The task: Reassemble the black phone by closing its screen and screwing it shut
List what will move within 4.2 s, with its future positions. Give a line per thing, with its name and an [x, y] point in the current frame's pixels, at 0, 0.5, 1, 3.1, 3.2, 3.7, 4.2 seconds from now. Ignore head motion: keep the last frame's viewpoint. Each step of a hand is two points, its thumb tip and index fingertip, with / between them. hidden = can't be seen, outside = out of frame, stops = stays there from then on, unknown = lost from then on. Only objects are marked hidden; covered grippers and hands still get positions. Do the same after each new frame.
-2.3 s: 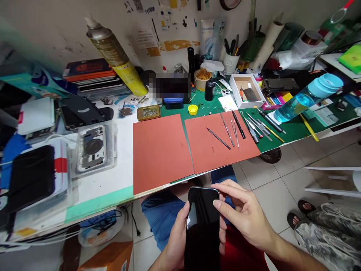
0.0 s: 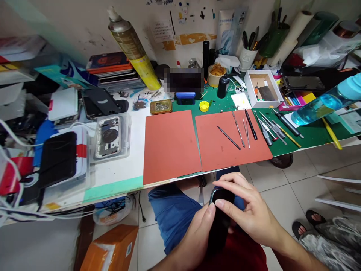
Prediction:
left hand: [215, 200]/[234, 217] [221, 205]/[235, 206] [221, 209]/[233, 206] [217, 205]/[230, 206] [217, 203]/[230, 206] [216, 201]/[231, 215] [202, 187]/[231, 214]
right hand: [217, 202]/[210, 187] [216, 202]/[210, 199] [219, 203]/[211, 197] [218, 194]/[213, 190] [218, 195]/[213, 191] [214, 197]/[211, 193] [229, 192]/[229, 176]

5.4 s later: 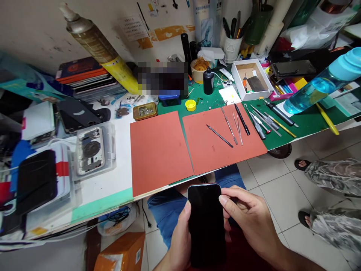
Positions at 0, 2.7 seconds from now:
black phone: [206, 225] [187, 197]
left hand: [193, 195]/[225, 211] [153, 194]/[173, 166]
right hand: [218, 196]/[215, 197] [201, 218]/[213, 193]

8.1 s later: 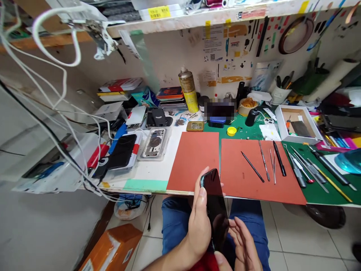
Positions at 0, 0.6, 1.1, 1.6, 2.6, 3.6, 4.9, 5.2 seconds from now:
black phone: [215, 209] [213, 198] [205, 186] [192, 161] [198, 161] [195, 161] [192, 161] [191, 160]
left hand: [201, 183]/[203, 170] [210, 161]/[220, 160] [210, 149]/[220, 163] [185, 165]/[188, 139] [200, 153]/[201, 139] [197, 153]/[199, 139] [193, 158]/[190, 140] [192, 157]/[189, 138]

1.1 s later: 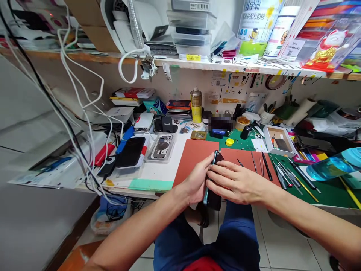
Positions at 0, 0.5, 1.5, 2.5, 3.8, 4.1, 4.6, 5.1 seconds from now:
black phone: [214, 181] [202, 162] [206, 162] [203, 163] [199, 162] stops
left hand: [217, 152]/[225, 164] [199, 164]/[200, 144] [209, 155]/[209, 145] [207, 156]/[208, 145] [202, 160]/[201, 145] stops
right hand: [217, 186]/[207, 182] [196, 166]/[196, 153] [211, 174]/[210, 179] [210, 184]/[207, 188] [201, 186]/[204, 160] [200, 178]/[199, 160] stops

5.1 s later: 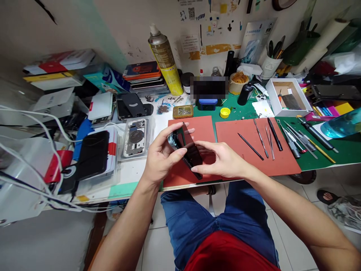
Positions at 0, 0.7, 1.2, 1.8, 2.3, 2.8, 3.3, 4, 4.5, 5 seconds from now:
black phone: [187, 151] [179, 157] [192, 173] [194, 172] [199, 168] [199, 168] [201, 167] [200, 167] [199, 167] [197, 168]
metal tweezers: [270, 142] [270, 142] [270, 142] [270, 142] [269, 138] [262, 163] [251, 201] [246, 191] [249, 188] [252, 187]
left hand: [187, 152]/[181, 126] [173, 170]/[155, 134] [188, 187]/[185, 161] [187, 185]/[188, 163] [188, 184]/[189, 161] stops
right hand: [193, 171]/[188, 153] [189, 179]/[183, 151] [210, 173]/[193, 156] [211, 173]/[197, 153] [275, 149]/[274, 155] unknown

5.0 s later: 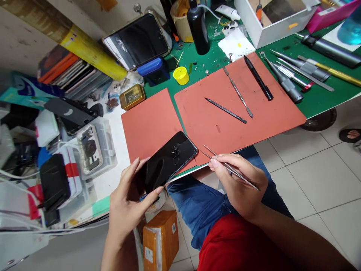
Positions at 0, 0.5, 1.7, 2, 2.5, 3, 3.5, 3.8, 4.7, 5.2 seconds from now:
black phone: [169, 161] [166, 165] [162, 169] [164, 168] [165, 167] [167, 165] [169, 164] [167, 165] [166, 167] [170, 168]
metal tweezers: [231, 168] [236, 165] [220, 130] [225, 133] [229, 146] [220, 166] [262, 106] [283, 75] [263, 85] [263, 85]
left hand: [159, 184]/[138, 159] [155, 185]/[135, 160] [149, 188]/[131, 165] [149, 188]/[130, 164] [151, 187]/[132, 163] [154, 187]/[136, 162] [157, 186]/[137, 160] [157, 186]/[137, 159] [161, 190]/[142, 164] unknown
right hand: [215, 162]/[214, 163] [221, 160]/[220, 157] [206, 131]/[200, 134] [209, 135]/[208, 144] [215, 150]/[211, 157] [206, 173]/[198, 173] unknown

